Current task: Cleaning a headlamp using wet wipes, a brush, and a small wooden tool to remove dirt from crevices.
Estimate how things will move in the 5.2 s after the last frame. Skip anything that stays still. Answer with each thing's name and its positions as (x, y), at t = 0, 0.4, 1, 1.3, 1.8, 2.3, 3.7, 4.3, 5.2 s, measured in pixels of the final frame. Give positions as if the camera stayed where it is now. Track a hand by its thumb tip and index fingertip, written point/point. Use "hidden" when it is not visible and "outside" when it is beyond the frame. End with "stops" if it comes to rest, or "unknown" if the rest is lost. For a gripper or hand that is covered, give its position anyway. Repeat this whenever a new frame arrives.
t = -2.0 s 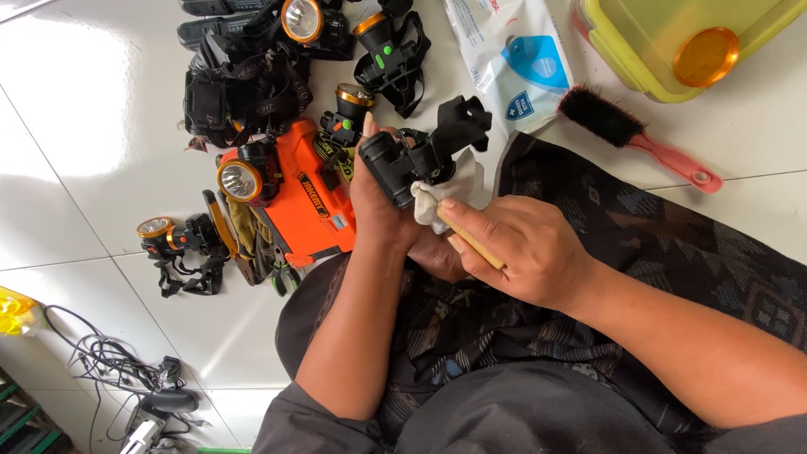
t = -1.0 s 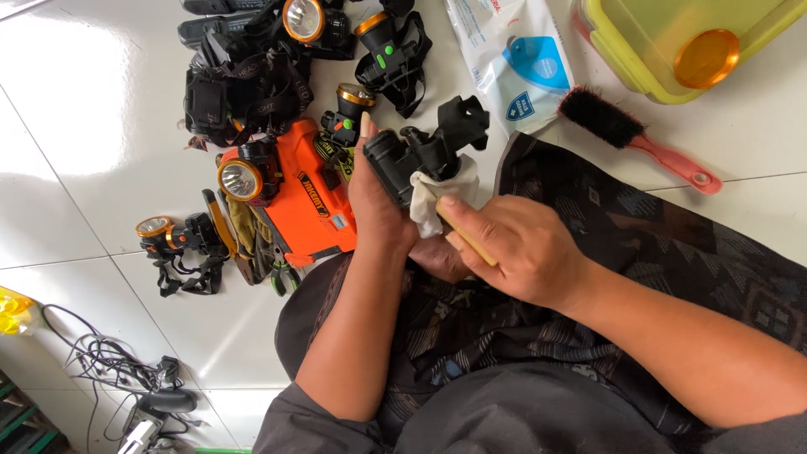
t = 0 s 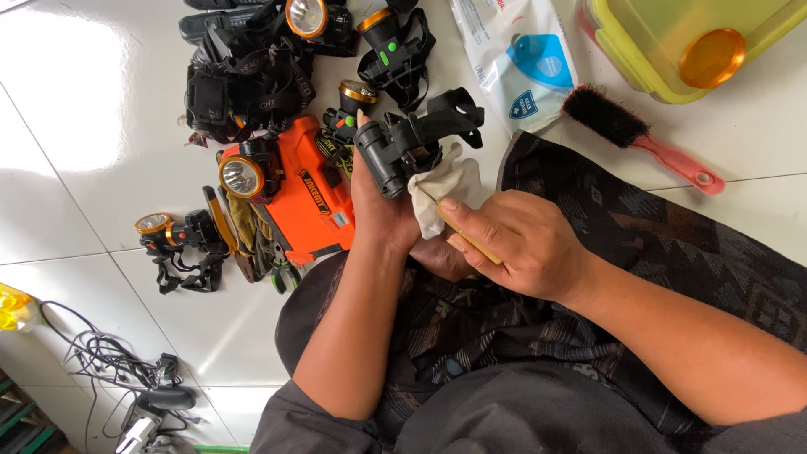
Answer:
black headlamp with strap: (397, 150) (401, 152) (408, 146) (411, 145) (432, 146) (404, 135) (413, 145) (413, 152) (423, 150)
white wet wipe: (444, 188) (445, 185) (435, 178) (436, 180) (446, 183) (430, 166) (451, 177) (446, 177) (456, 175)
small wooden-handled tool: (467, 232) (464, 225) (436, 206) (429, 206) (467, 213) (459, 219) (442, 191) (447, 151) (464, 131)
left hand: (357, 126)/(394, 143) (351, 128)/(390, 138) (361, 120)/(394, 141) (362, 122)/(398, 147) (382, 127)/(408, 132) (358, 126)/(392, 127) (370, 118)/(397, 143) (370, 123)/(399, 139) (384, 124)/(402, 142)
right hand: (458, 232)/(438, 198) (456, 227)/(439, 189) (453, 231)/(428, 199) (447, 234)/(425, 201) (459, 220)/(444, 179) (449, 222)/(430, 183) (454, 225)/(436, 192) (467, 202)/(451, 158) (483, 180)/(466, 133)

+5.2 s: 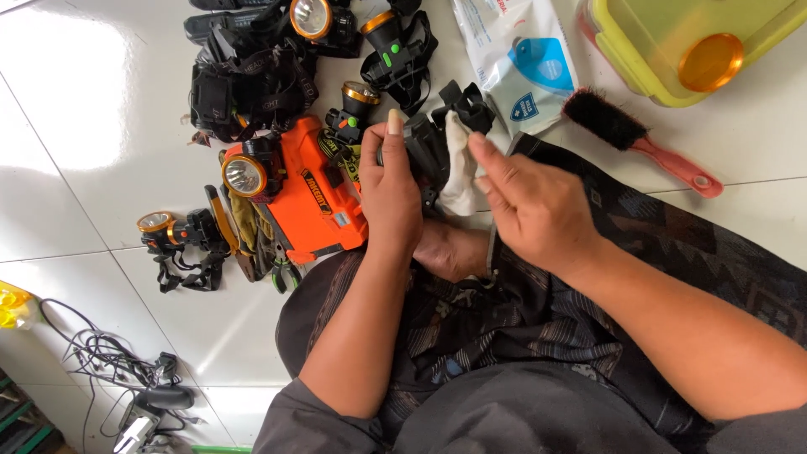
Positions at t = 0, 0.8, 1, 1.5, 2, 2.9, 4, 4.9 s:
black headlamp with strap: (426, 149) (411, 134) (414, 134) (423, 147) (418, 141) (450, 154) (455, 154) (446, 151)
white wet wipe: (459, 170) (471, 183) (471, 183) (471, 183) (465, 179) (481, 161) (476, 147) (470, 160)
small wooden-handled tool: (467, 130) (508, 160) (532, 159) stops
left hand: (389, 122)/(405, 141) (367, 127)/(373, 99) (373, 116)/(385, 104) (394, 119)/(417, 134) (379, 117)/(402, 135) (423, 130)/(434, 135) (425, 126)/(435, 141) (416, 135)/(430, 152)
right hand: (485, 177)/(469, 130) (522, 142)/(546, 121) (480, 178)/(466, 164) (493, 188)/(497, 189) (470, 198)/(482, 194) (485, 163)/(471, 130) (484, 160)/(471, 126) (471, 167)/(472, 161)

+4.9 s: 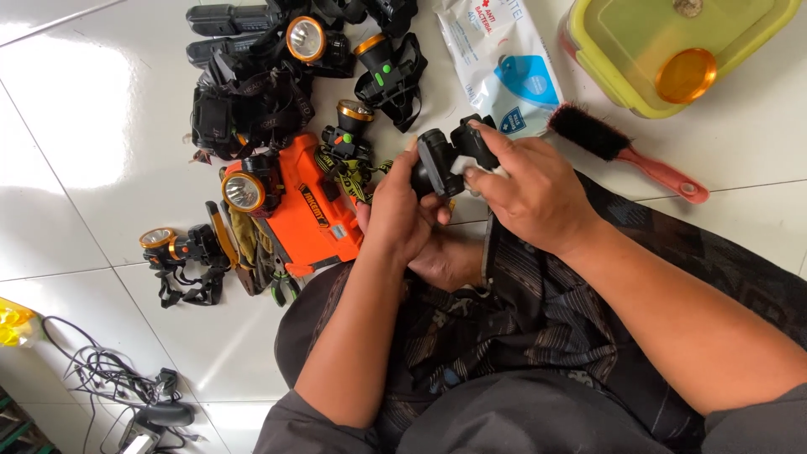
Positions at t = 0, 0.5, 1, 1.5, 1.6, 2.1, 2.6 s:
black headlamp with strap: (444, 159) (433, 143) (453, 151) (471, 170) (458, 166) (455, 153) (457, 150)
white wet wipe: (465, 168) (525, 126) (484, 164) (520, 144) (512, 163) (556, 123) (496, 171)
left hand: (414, 143)/(428, 159) (389, 135)/(427, 146) (415, 143)/(439, 146) (455, 174)/(455, 155) (446, 171)/(444, 142) (450, 174)/(433, 125) (454, 176)/(434, 135)
right hand: (468, 174)/(469, 168) (552, 120)/(557, 87) (496, 167)/(473, 135) (524, 139)/(510, 121) (518, 152)/(503, 135) (574, 105)/(561, 81) (508, 174)/(494, 156)

